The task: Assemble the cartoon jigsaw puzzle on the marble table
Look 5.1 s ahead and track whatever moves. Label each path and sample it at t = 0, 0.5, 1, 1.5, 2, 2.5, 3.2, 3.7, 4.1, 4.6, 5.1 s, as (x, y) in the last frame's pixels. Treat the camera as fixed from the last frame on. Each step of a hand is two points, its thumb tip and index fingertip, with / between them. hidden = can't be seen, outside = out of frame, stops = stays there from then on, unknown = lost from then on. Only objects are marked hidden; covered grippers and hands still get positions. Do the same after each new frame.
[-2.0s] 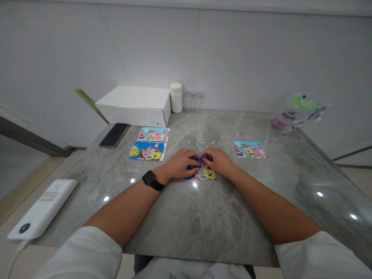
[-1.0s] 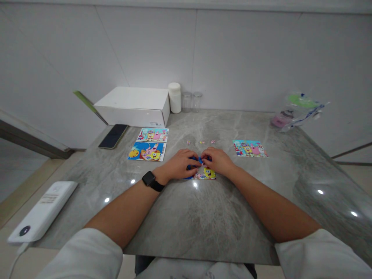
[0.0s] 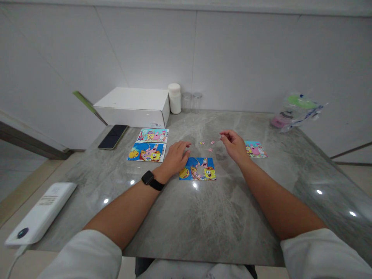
pink and blue puzzle piece: (210, 150) (210, 149) (204, 152) (197, 155) (197, 155) (198, 159) (199, 162) (199, 161) (200, 165) (199, 165) (202, 166)
left hand: (189, 152)/(192, 146) (189, 152)/(192, 146) (194, 156)/(196, 152) (197, 156)/(195, 158) (197, 156)/(195, 159) (197, 159)/(196, 162) (199, 163)/(198, 165) (200, 161)/(197, 164) (197, 164)/(195, 166) (198, 166)/(197, 169) (198, 170)/(201, 171)
right hand: (221, 137)/(219, 135) (211, 150)/(209, 150) (204, 152)/(203, 152) (198, 156)/(197, 152) (199, 156)/(197, 152) (201, 155)/(197, 152) (200, 163)/(198, 159) (198, 162)/(200, 160) (203, 166)/(201, 166) (203, 167)/(200, 168) (204, 167)/(205, 166)

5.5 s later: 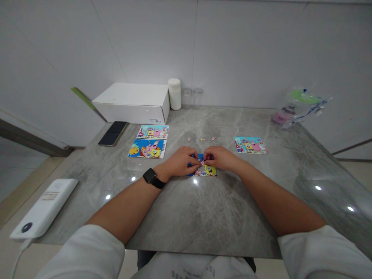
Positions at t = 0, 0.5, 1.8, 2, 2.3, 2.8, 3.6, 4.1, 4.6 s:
left hand: (198, 168)/(202, 168) (199, 168)/(202, 167) (188, 164)/(189, 154) (181, 170)/(185, 157) (181, 175)/(186, 160) (183, 172)/(187, 159) (185, 159)/(188, 150) (186, 149)/(188, 147) (189, 152)/(192, 151)
right hand: (205, 163)/(205, 162) (205, 162)/(205, 162) (215, 158)/(211, 153) (216, 170)/(210, 160) (215, 175)/(210, 164) (215, 169)/(209, 160) (215, 154)/(212, 150) (205, 140)/(204, 139) (203, 140)/(204, 139)

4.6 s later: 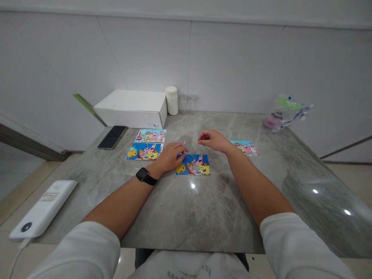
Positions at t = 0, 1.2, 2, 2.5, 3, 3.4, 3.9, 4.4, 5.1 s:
yellow and pink puzzle piece: (197, 142) (195, 166) (196, 166) hidden hidden hidden hidden hidden hidden
pink puzzle piece: (208, 142) (208, 142) (208, 142) (208, 142) (208, 142) (208, 142) (208, 144) (193, 150) (191, 152)
right hand: (198, 143)/(199, 142) (199, 165)/(193, 164) (199, 166)/(195, 163) (197, 164)/(196, 162) (204, 148)/(205, 147) (215, 139)/(212, 139) (209, 144)/(209, 144) (195, 150)/(194, 149) (193, 154)/(191, 153)

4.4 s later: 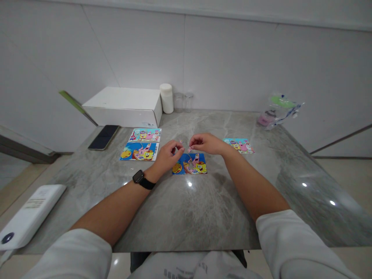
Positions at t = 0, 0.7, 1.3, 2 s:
pink puzzle piece: (189, 149) (187, 151) (189, 161) (189, 163)
left hand: (183, 149)/(182, 150) (187, 153)/(185, 156) (183, 163)/(188, 164) (188, 167)/(192, 166)
right hand: (191, 148)/(190, 148) (189, 152)/(187, 151) (193, 162)/(189, 160) (193, 160)/(189, 159)

